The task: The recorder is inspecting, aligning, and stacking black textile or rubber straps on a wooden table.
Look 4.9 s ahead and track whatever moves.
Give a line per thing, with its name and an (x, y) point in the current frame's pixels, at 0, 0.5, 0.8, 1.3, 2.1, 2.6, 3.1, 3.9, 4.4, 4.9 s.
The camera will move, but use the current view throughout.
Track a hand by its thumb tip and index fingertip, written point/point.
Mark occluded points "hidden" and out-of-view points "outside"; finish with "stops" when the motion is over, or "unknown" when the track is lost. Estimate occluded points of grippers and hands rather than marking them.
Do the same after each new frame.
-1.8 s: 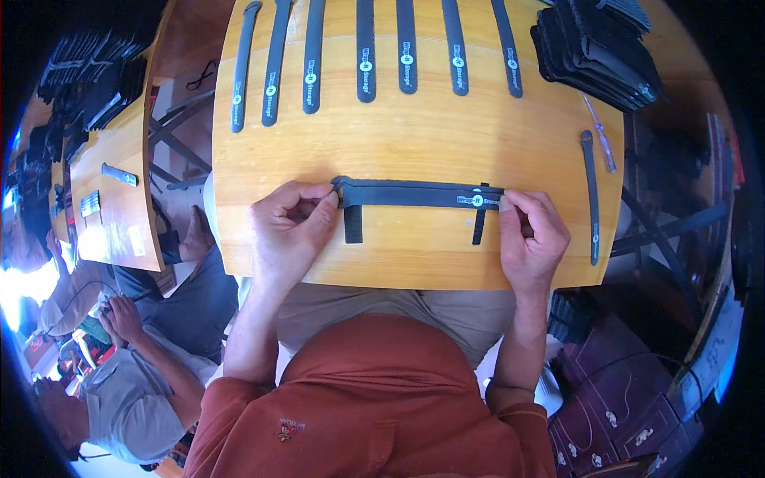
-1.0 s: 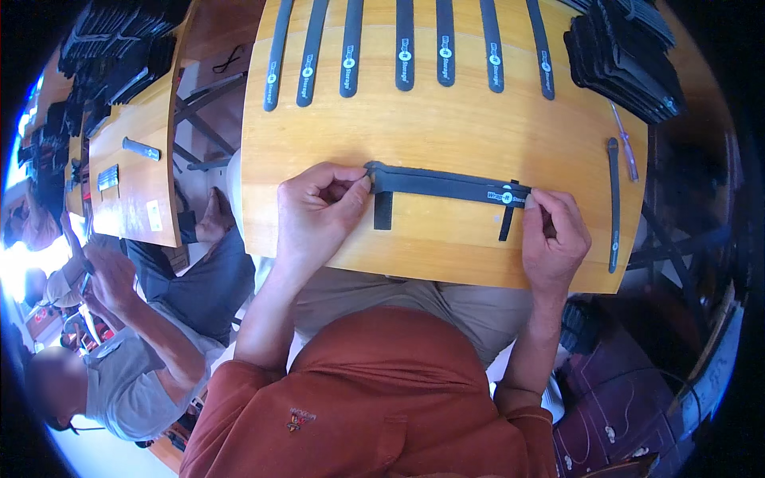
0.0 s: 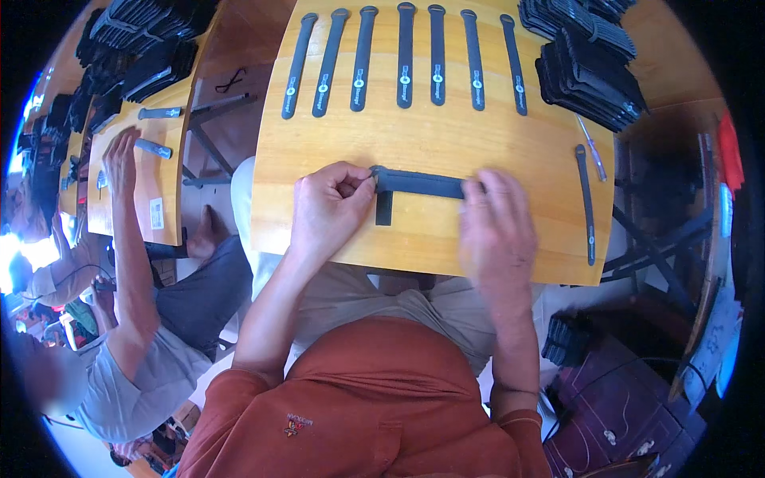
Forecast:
black strap with logo: (588, 204) (588, 204) (588, 204) (588, 204) (575, 203) (551, 275) (467, 325) (452, 234) (446, 192) (444, 190)
left hand: (368, 181)/(366, 181) (369, 182)/(366, 177) (362, 189)/(363, 172) (380, 218)/(384, 175) (371, 217)/(366, 173) (392, 264)/(397, 251) (446, 306)/(456, 300) (387, 231)/(389, 224) (372, 187)/(375, 181) (369, 184)/(370, 181)
right hand: (463, 211)/(471, 182) (393, 224)/(411, 177) (393, 223)/(410, 176) (452, 221)/(472, 181) (555, 219)/(572, 207) (530, 286)/(549, 269) (470, 332)/(468, 330) (519, 240)/(520, 228) (519, 203)/(520, 192) (516, 201)/(518, 192)

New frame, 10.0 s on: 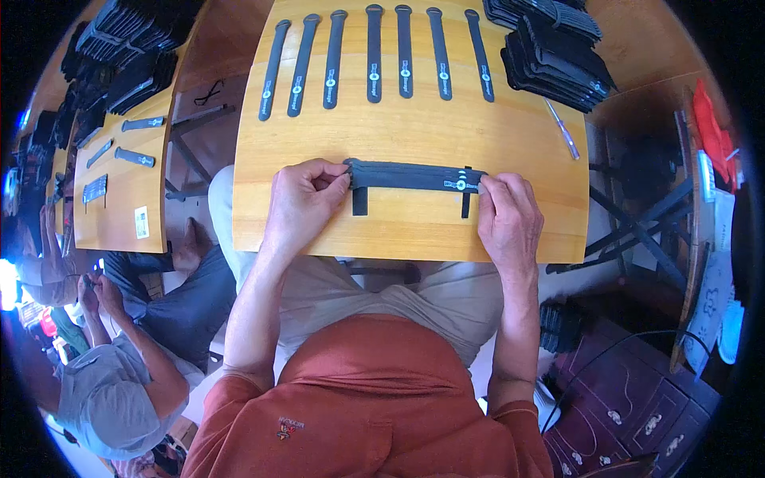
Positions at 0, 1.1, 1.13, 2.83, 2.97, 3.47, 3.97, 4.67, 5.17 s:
black strap with logo: (480, 55) (480, 55) (480, 55) (527, 202) (531, 217) (510, 294) (439, 255) (421, 199) (419, 189)
left hand: (344, 177)/(345, 174) (357, 206)/(357, 178) (355, 207)/(356, 178) (349, 212)/(340, 177) (360, 229)/(353, 204) (508, 294)/(505, 297) (394, 214)/(404, 215) (348, 193)/(353, 193) (347, 184)/(348, 183)
right hand: (486, 192)/(488, 182) (422, 212)/(439, 172) (440, 210)/(458, 172) (507, 261)/(516, 252) (514, 270)/(517, 264) (468, 328)/(470, 328) (487, 284)/(494, 282) (492, 209)/(495, 197) (494, 192)/(492, 184)

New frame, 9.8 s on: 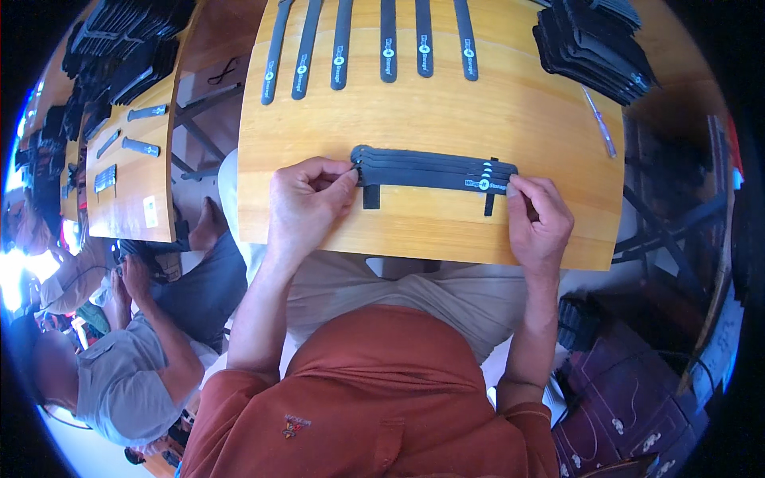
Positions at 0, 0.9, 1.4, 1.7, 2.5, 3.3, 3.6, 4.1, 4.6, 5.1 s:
black strap with logo: (466, 30) (466, 30) (466, 30) (466, 30) (466, 30) (464, 20) (491, 51) (540, 137) (553, 234) (519, 307)
left hand: (355, 173)/(354, 174) (353, 168)/(352, 171) (355, 166)/(354, 166) (356, 166)/(354, 166) (381, 222)/(375, 171) (370, 222)/(362, 170) (370, 221)/(361, 171) (366, 220)/(359, 172) (432, 298)/(433, 275) (516, 304)/(514, 300)
right hand: (513, 187)/(515, 182) (512, 187)/(513, 180) (456, 197)/(458, 173) (409, 209)/(419, 176) (483, 210)/(499, 179) (467, 89)/(477, 69) (495, 107)/(503, 106) (531, 203)/(541, 189) (528, 280)/(535, 272) (476, 319)/(477, 313)

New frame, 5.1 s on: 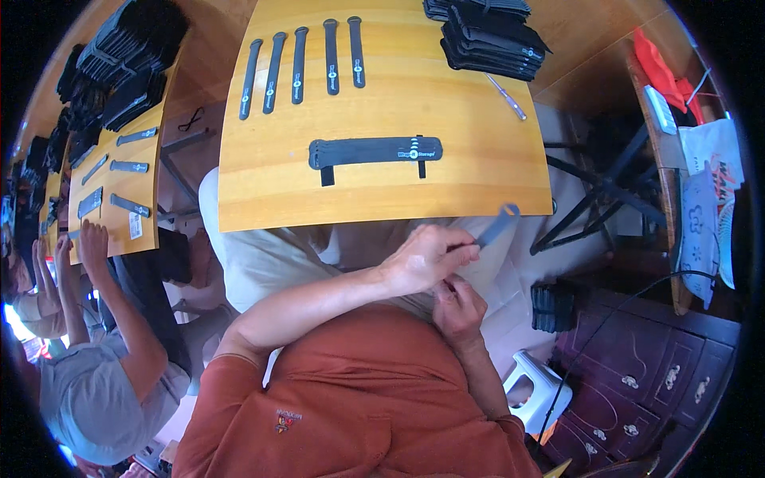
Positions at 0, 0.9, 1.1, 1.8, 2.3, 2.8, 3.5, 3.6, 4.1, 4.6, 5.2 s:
black strap with logo: (471, 249) (381, 179) (371, 166) (372, 157) stops
left hand: (471, 254)/(469, 256) (321, 184)/(324, 187) (315, 174)/(320, 176) stops
right hand: (441, 287)/(439, 278) (450, 190)/(453, 175) (444, 172)/(445, 161) (446, 159)/(444, 151) stops

